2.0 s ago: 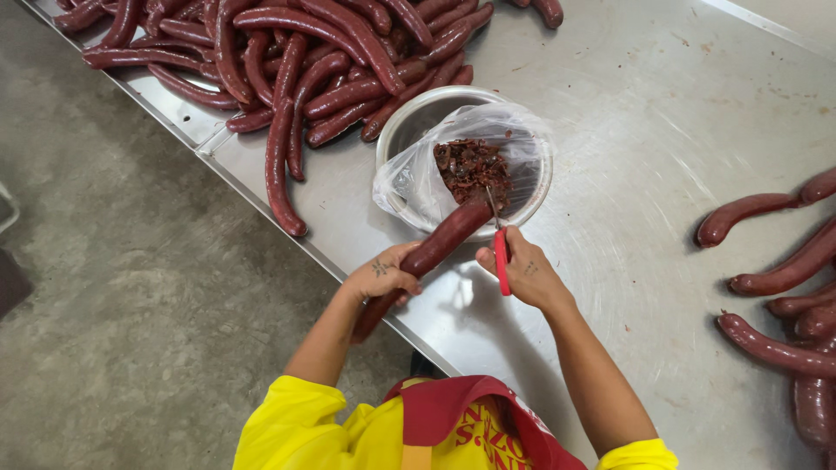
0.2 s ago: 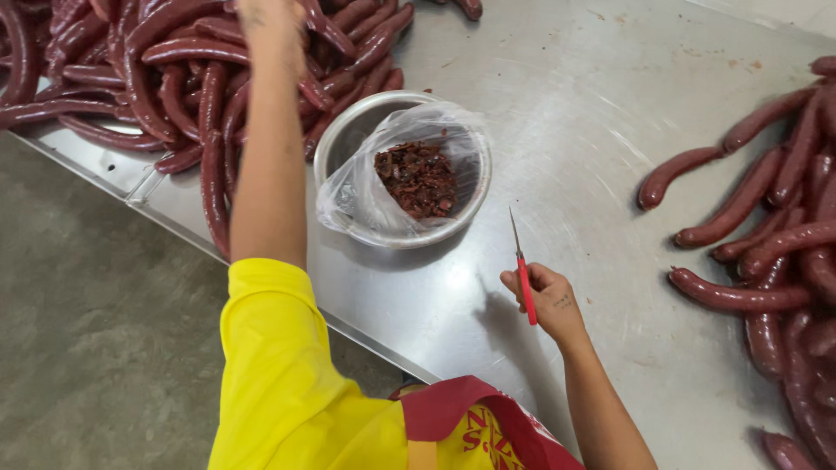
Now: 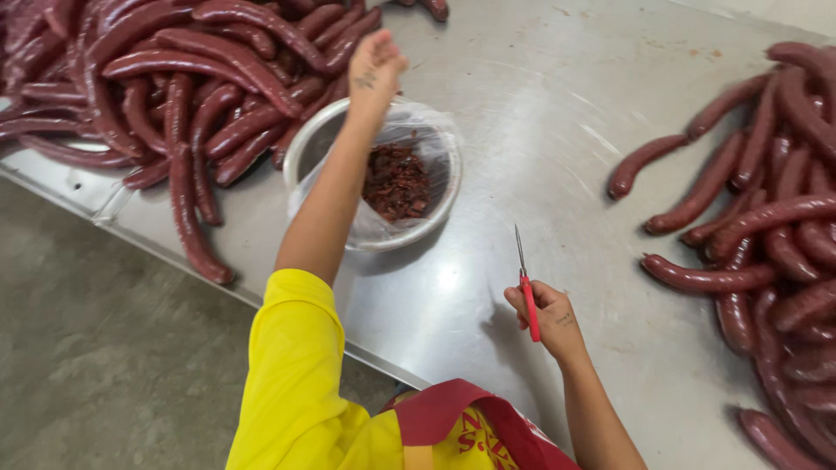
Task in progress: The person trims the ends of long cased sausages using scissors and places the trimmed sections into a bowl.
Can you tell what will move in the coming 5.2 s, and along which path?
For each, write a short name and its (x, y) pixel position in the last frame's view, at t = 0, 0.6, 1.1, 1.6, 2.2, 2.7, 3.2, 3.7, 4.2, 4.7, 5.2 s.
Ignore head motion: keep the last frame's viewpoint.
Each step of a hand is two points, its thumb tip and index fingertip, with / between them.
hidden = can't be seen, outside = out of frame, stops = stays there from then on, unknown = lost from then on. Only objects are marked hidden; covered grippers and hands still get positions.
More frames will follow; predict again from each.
red-handled scissors: (525, 281) (625, 341) (628, 344) (583, 327) (488, 306) (487, 294) (464, 265) (476, 270) (415, 256) (394, 242) (416, 236)
long dark red sausage: (643, 157) (640, 144) (641, 150) (535, 208) (399, 301) (408, 287) (409, 293) (389, 284) (282, 220) (263, 213) (227, 63)
long dark red sausage: (725, 102) (725, 102) (725, 102) (648, 126) (536, 215) (533, 211) (522, 219) stops
left hand: (402, 59)/(391, 33) (601, 152)/(600, 144) (611, 174)/(600, 160) (516, 234)/(505, 218) (414, 323)/(387, 298) (435, 281)/(428, 264) (433, 296)/(426, 271) (422, 283)/(409, 255) (317, 185)/(301, 188) (314, 185)/(297, 182) (178, 31)/(190, 16)
right hand: (507, 290)/(512, 303) (609, 337)/(597, 342) (616, 349)/(606, 345) (577, 337)/(563, 336) (494, 309)/(473, 322) (505, 286)/(473, 313) (490, 241)/(454, 285) (479, 257)/(470, 292) (398, 269)/(413, 268) (375, 259)/(392, 262) (400, 245)/(410, 259)

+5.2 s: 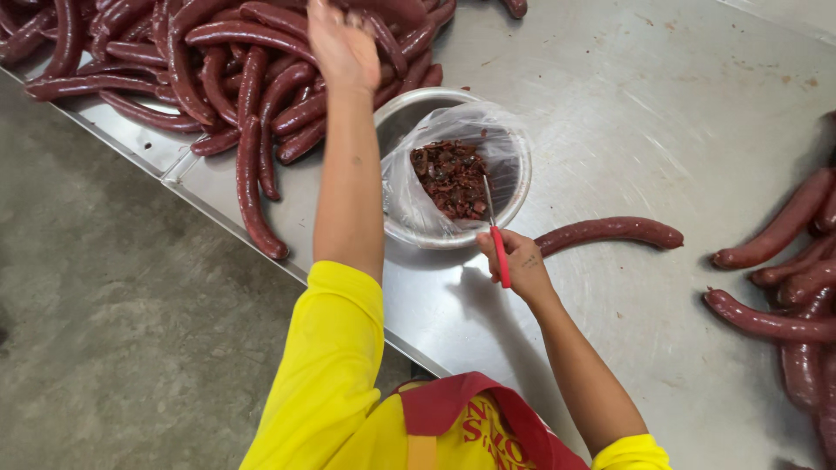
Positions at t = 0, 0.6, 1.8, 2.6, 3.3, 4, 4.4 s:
red-handled scissors: (494, 228) (614, 315) (494, 223) (488, 225) (478, 233) (510, 241) (514, 257)
long dark red sausage: (609, 228) (619, 224) (376, 157) (420, 256) (395, 258) hidden hidden
left hand: outside (621, 240)/(623, 227) (409, 147)/(389, 143) (433, 279)/(435, 247) (407, 279)/(417, 247) (389, 46)/(368, 22) (468, 167)/(468, 150)
right hand: (478, 234)/(481, 250) (611, 313)/(586, 327) (490, 218)/(485, 251) (479, 231)/(480, 242) (461, 246)/(469, 252) (496, 241)/(499, 267) (503, 255)/(501, 282)

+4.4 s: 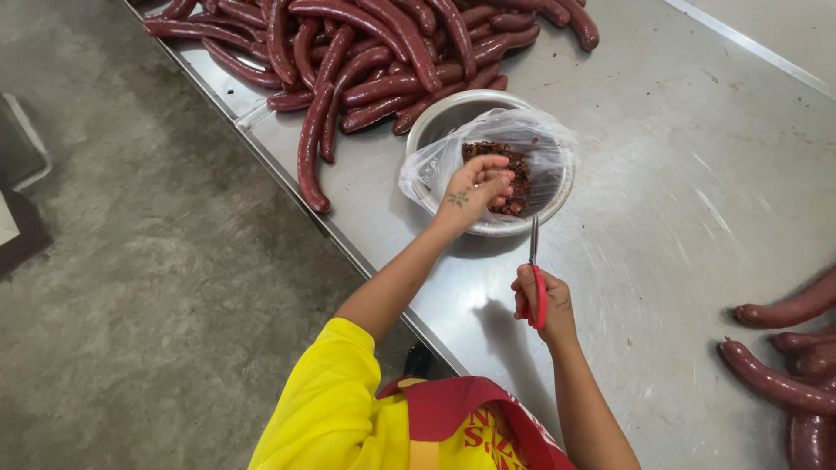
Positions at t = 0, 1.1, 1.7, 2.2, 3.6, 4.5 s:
red-handled scissors: (533, 269) outside (736, 452) (636, 343) (638, 267) (507, 251)
long dark red sausage: (780, 386) (772, 376) (676, 342) (570, 292) (506, 185) (456, 149)
long dark red sausage: hidden hidden outside (637, 310) stops
left hand: (504, 177)/(507, 162) (768, 374)/(803, 359) (656, 364)/(652, 349) (550, 307)/(562, 297) (488, 218)/(510, 198) (458, 172)/(470, 144)
right hand: (523, 265)/(516, 291) outside (739, 456)/(695, 431) (688, 362)/(608, 340) (657, 271)/(611, 279) (487, 258)/(496, 265)

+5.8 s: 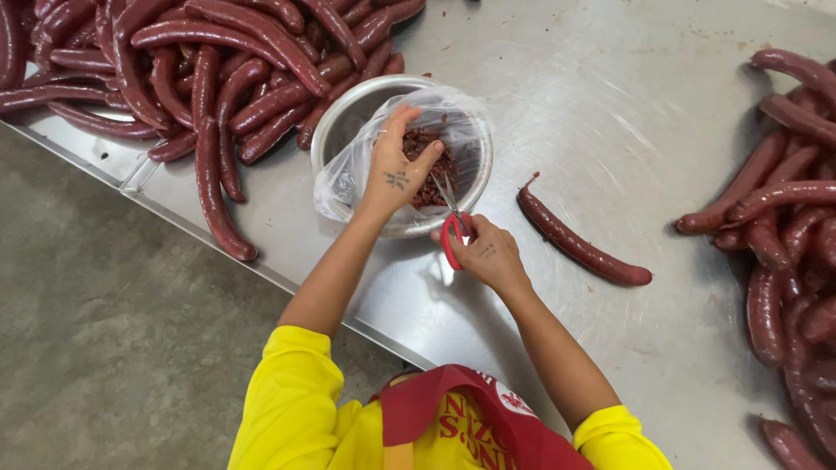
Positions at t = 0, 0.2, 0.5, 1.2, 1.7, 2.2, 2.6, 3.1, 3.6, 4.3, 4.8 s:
red-handled scissors: (455, 218) (542, 245) (667, 287) (495, 255) (438, 220) (443, 217) (442, 229) (451, 224) (467, 249) (613, 296) (719, 394)
long dark red sausage: (575, 245) (575, 245) (581, 248) (425, 132) (341, 146) (382, 249) (380, 264) (362, 262) (327, 124) hidden hidden
left hand: (438, 145)/(416, 111) (499, 173)/(498, 157) (566, 257)/(594, 239) (450, 140)/(424, 97) (364, 148)/(335, 113) (386, 243)/(390, 234) (390, 266)/(397, 250) (376, 254)/(377, 251) (325, 86)/(327, 100) (556, 63)/(556, 53) (787, 174)/(788, 150)
right hand: (438, 238)/(466, 239) (529, 245)/(525, 256) (656, 289)/(633, 292) (494, 259)/(483, 281) (435, 217)/(438, 250) (424, 225)/(438, 233) (422, 246)/(443, 244) (436, 224)/(447, 252) (505, 220)/(453, 272) (662, 298)/(578, 313) (757, 412)/(676, 391)

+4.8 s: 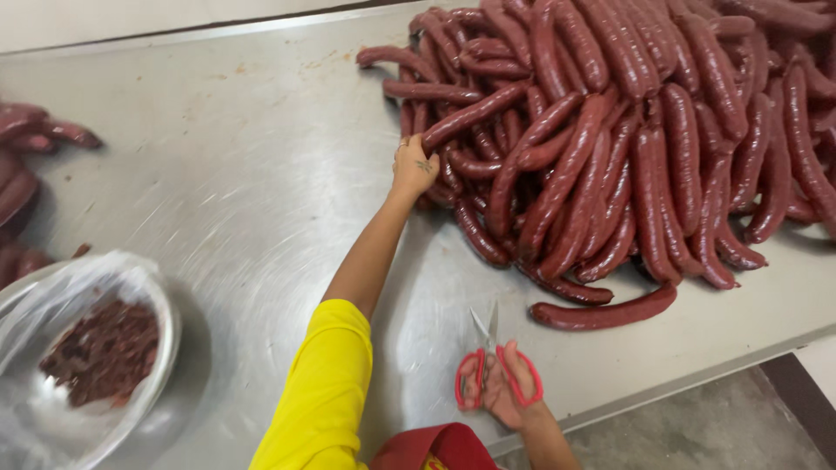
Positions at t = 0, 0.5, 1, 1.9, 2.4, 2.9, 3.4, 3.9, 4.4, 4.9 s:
red-handled scissors: (491, 349) (486, 351) (529, 373) (540, 362) (473, 385) (431, 412) (371, 420) (247, 414) (247, 416) (229, 420)
long dark red sausage: hidden hidden hidden hidden (375, 334) (334, 382) (305, 412) outside outside outside
long dark red sausage: hidden hidden hidden hidden (319, 178) (256, 243) (250, 263) (242, 289) (227, 304) (227, 304)
long dark red sausage: hidden hidden hidden hidden (339, 169) (297, 221) (290, 227) stops
long dark red sausage: hidden hidden hidden hidden (373, 165) (339, 203) (331, 199) stops
long dark red sausage: hidden hidden hidden hidden (416, 312) (397, 341) (398, 351) stops
long dark red sausage: hidden hidden hidden hidden (430, 288) (414, 330) (406, 341) stops
left hand: (434, 154)/(422, 139) (461, 206)/(452, 189) (528, 134)/(499, 104) (532, 157)/(540, 108) (370, 244)/(360, 229) (313, 301)/(313, 285) (320, 403)/(312, 391) outside/(235, 455) outside outside
right hand: (516, 342)/(469, 371) (481, 373)/(467, 361) (522, 397)/(507, 380) (534, 385)/(517, 368) (468, 416)/(452, 399) (424, 442)/(410, 429) (374, 432)/(364, 439) (256, 389)/(254, 440) (240, 419)/(271, 439) (226, 433)/(242, 446)

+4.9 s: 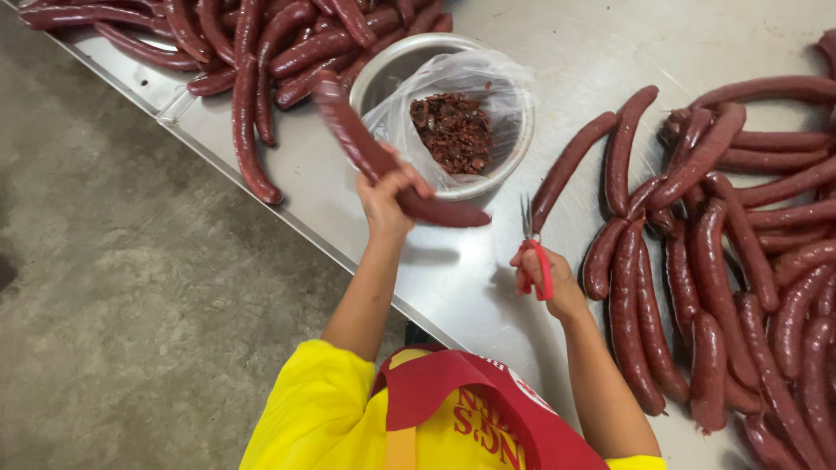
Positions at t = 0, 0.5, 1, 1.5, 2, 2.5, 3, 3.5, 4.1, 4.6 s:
red-handled scissors: (530, 243) (466, 194) (469, 194) (478, 193) (506, 192) (666, 246) (634, 253) (496, 183) (476, 177) (476, 187)
long dark red sausage: (385, 172) (330, 138) (342, 132) hidden hidden hidden hidden hidden hidden hidden
long dark red sausage: (567, 163) (567, 163) (567, 163) (567, 163) (567, 163) (578, 160) (572, 161) (426, 216) (390, 198) (304, 100)
left hand: (416, 181)/(406, 156) (349, 141)/(332, 114) (359, 132)/(343, 108) outside (446, 35)/(444, 19) (607, 158)/(594, 131) (593, 174)/(585, 133) (448, 216)/(432, 164) (415, 193)/(397, 175) (305, 72)/(268, 76)
right hand: (528, 250)/(514, 266) (452, 214)/(463, 214) (451, 203)/(464, 221) (466, 207)/(472, 224) (497, 202)/(486, 207) (651, 258)/(627, 249) (622, 258)/(601, 260) (473, 198)/(491, 204) (466, 177)/(470, 207) (472, 193)/(464, 210)

